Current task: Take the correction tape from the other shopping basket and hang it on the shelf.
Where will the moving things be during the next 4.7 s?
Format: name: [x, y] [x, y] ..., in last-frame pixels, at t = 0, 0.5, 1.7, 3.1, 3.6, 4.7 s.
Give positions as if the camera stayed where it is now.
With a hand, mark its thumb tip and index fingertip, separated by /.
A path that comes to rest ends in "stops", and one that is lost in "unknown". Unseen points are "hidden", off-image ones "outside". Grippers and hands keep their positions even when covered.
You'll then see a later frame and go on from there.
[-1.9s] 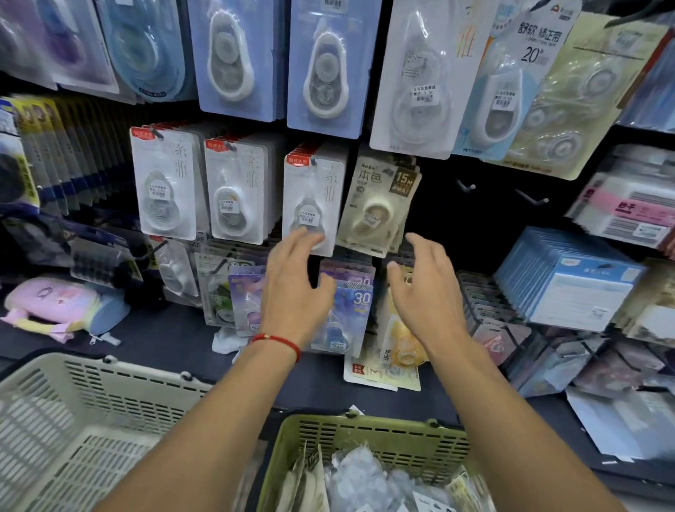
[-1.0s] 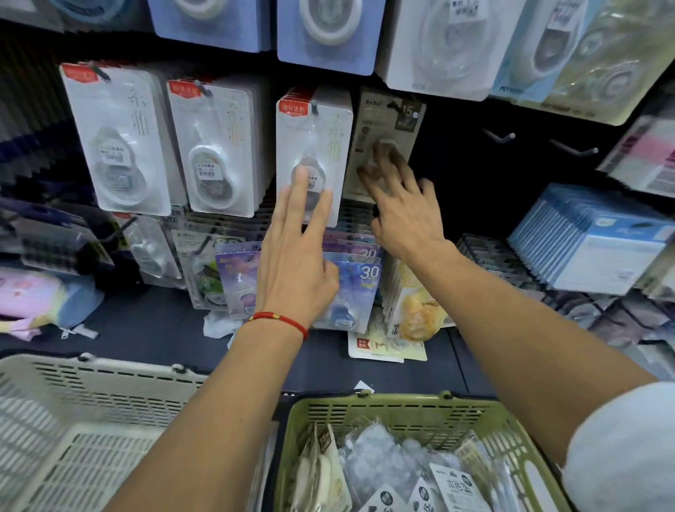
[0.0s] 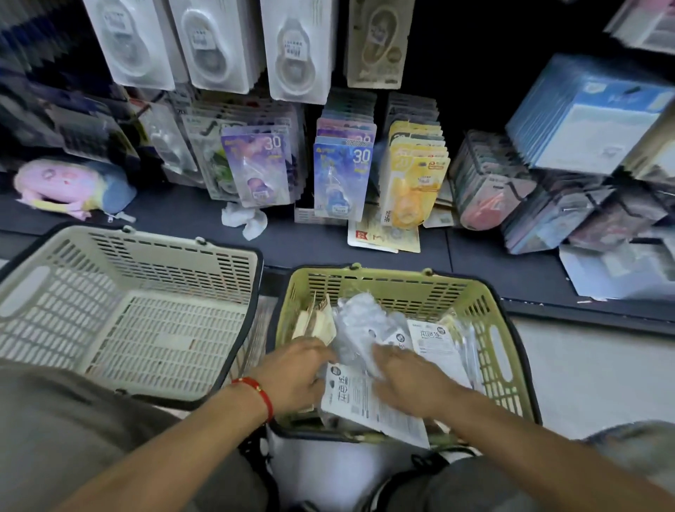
beige correction tape pack: hidden hidden [413, 341] [406, 203] [395, 130] outside
beige correction tape pack: hidden hidden [309, 300] [338, 213] [327, 135] [295, 78]
beige correction tape pack: hidden [332, 321] [260, 282] [268, 225] [260, 132] [228, 70]
left hand: [324, 373]/[341, 356] [329, 332]/[329, 316] [304, 303]/[289, 286] [325, 250]/[305, 215] [318, 160]/[293, 125] [325, 108]/[270, 80]
right hand: [375, 377]/[379, 351] [371, 363]/[370, 343] [423, 372]/[422, 336] [382, 209]/[385, 204] [374, 146]/[377, 143] [338, 70]/[346, 66]

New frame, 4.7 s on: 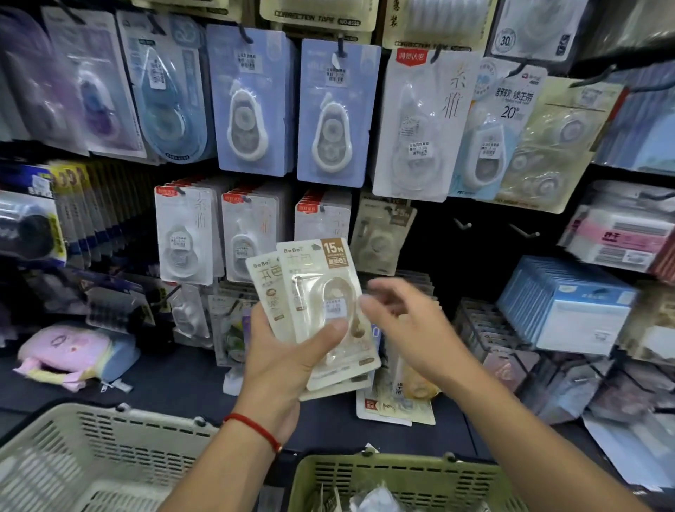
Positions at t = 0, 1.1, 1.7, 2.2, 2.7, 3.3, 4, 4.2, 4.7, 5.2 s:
beige correction tape pack: [329, 308] [398, 266] [391, 214] hidden hidden hidden hidden hidden hidden hidden
beige correction tape pack: hidden [317, 324] [388, 289] [396, 265] [399, 233] hidden hidden hidden hidden hidden
beige correction tape pack: [271, 296] [258, 297] [302, 314] [295, 313] [360, 288] [387, 264] [382, 244] stops
left hand: [354, 331]/[302, 295] [318, 321]/[279, 295] [331, 332]/[299, 297] [313, 333]/[288, 302] [356, 328]/[322, 278] [362, 335]/[362, 287] [340, 329]/[338, 274] [329, 345]/[334, 299] outside/[308, 492] outside
right hand: [362, 297]/[365, 284] [406, 264]/[426, 255] [392, 298]/[404, 287] [405, 263]/[416, 260] [369, 307]/[376, 303] [398, 279]/[417, 265] [377, 289]/[368, 250] [383, 310]/[372, 276] outside outside/[371, 511]

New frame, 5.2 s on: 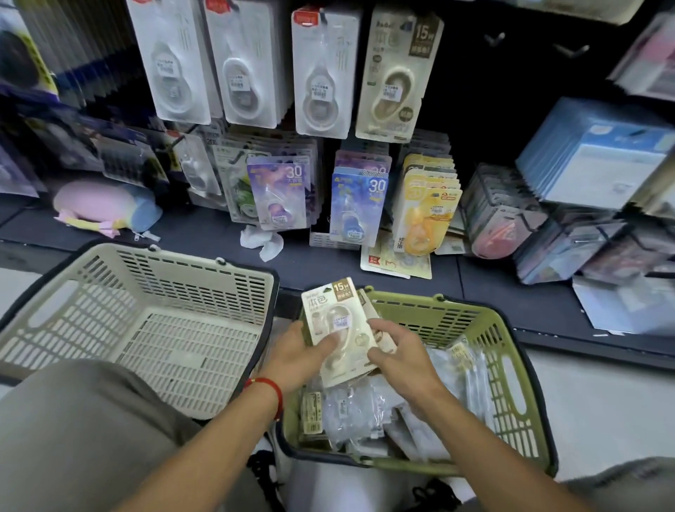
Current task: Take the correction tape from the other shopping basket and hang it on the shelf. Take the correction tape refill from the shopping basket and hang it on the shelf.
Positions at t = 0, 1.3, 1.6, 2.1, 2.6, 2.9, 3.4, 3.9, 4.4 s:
beige correction tape pack: [340, 329] [405, 84] [402, 89] [404, 8] hidden hidden hidden hidden hidden
beige correction tape pack: [373, 322] [317, 145] [307, 136] [399, 125] [396, 109] [390, 99] [389, 87] stops
left hand: [337, 334]/[332, 332] [334, 138]/[319, 122] [325, 124]/[300, 113] [380, 165]/[369, 102] [373, 164]/[362, 104] [351, 169]/[339, 109] [359, 253]/[368, 227] [343, 411]/[355, 376] [374, 365]/[364, 349]
right hand: [370, 353]/[364, 322] [422, 64]/[413, 70] [415, 84]/[435, 88] [417, 109]/[420, 102] [406, 111]/[443, 82] [388, 163]/[385, 112] [420, 272]/[414, 259] [358, 373]/[388, 339] [412, 349]/[402, 349]

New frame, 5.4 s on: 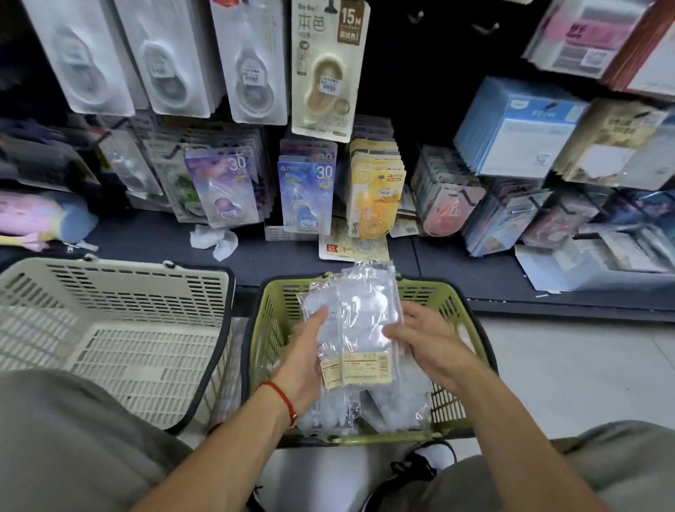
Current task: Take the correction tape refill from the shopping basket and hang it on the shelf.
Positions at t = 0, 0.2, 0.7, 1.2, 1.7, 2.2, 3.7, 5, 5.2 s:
clear tape refill pack: hidden hidden [421, 108] [424, 60] outside outside hidden hidden hidden
clear tape refill pack: [367, 325] [333, 322] [310, 176] [314, 143] [328, 158] [389, 108] [387, 34] hidden hidden
clear tape refill pack: hidden hidden hidden hidden hidden [334, 146] [416, 90] [393, 18] [393, 18]
clear tape refill pack: hidden hidden hidden hidden hidden hidden [322, 149] [416, 87] [414, 91]
left hand: [333, 311]/[340, 318] [350, 323]/[335, 303] [340, 168]/[306, 149] [345, 141]/[298, 111] [347, 137]/[313, 122] [343, 147]/[315, 108] [312, 143]/[291, 107] [327, 152]/[294, 100] [322, 151]/[295, 96]
right hand: [382, 334]/[378, 316] [347, 315]/[368, 297] [427, 120]/[422, 133] [434, 70]/[419, 89] [349, 154]/[357, 127] [400, 122]/[405, 118] [426, 97]/[429, 83] [427, 89]/[417, 90] [430, 87]/[421, 90]

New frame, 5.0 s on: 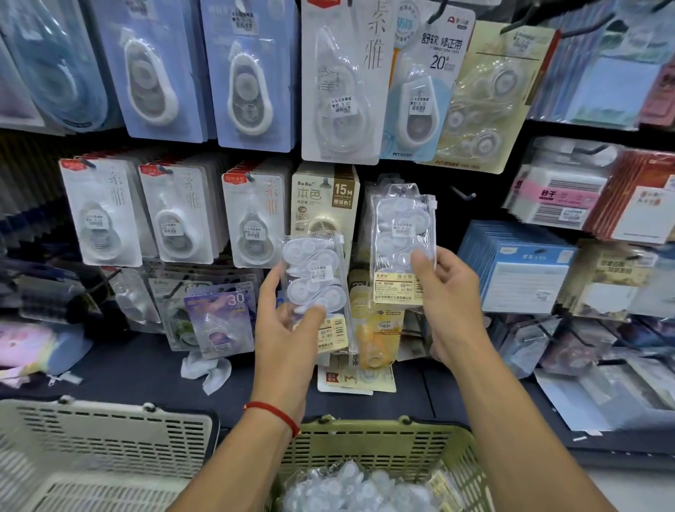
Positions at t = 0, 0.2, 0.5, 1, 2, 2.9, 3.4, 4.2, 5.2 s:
green shopping basket: [380, 470] [380, 470] [380, 470] [380, 470] [380, 470] [380, 470] outside outside outside
clear tape refill pack: [404, 248] [403, 250] [393, 231] hidden hidden hidden hidden hidden hidden
clear tape refill pack: [317, 292] [317, 292] [341, 289] [400, 247] [384, 216] [377, 204] stops
left hand: [320, 306]/[288, 260] [314, 306]/[289, 259] [333, 306]/[313, 258] [362, 329]/[359, 274] [325, 289]/[333, 236] [300, 418]/[325, 392] outside/[269, 483] outside/[324, 471] [327, 477]/[327, 463]
right hand: [415, 249]/[406, 246] [418, 246]/[410, 245] [358, 304]/[358, 297] [416, 265]/[412, 261] [385, 267]/[380, 222] [433, 381]/[418, 365] outside/[516, 492] outside/[427, 490] outside/[401, 500]

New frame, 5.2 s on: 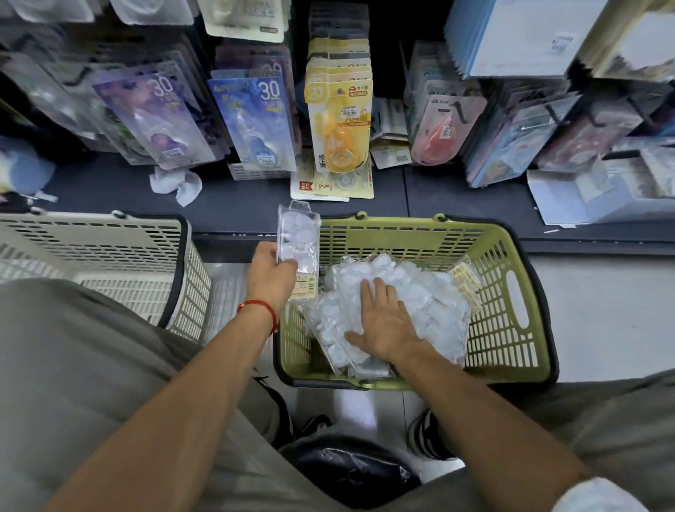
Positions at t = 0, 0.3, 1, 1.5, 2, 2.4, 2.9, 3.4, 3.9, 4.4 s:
bunch of clear tape refill packs: [298, 251] [311, 253] [325, 271] [320, 278] [328, 270] [316, 266] [326, 257] [324, 158] outside outside
clear tape refill pack: hidden hidden hidden hidden hidden hidden [377, 237] [374, 167] outside outside
left hand: [291, 262]/[289, 251] [303, 265]/[301, 255] [336, 264]/[320, 260] [319, 275]/[304, 264] [341, 254]/[327, 254] [320, 258]/[300, 254] [335, 250]/[309, 238] [363, 138]/[313, 113] outside outside
right hand: [344, 335]/[366, 280] [398, 291]/[390, 280] [356, 269]/[351, 258] [407, 283]/[414, 276] [359, 281]/[344, 251] [356, 328]/[381, 301] [376, 250]/[380, 230] [372, 153]/[385, 133] outside outside

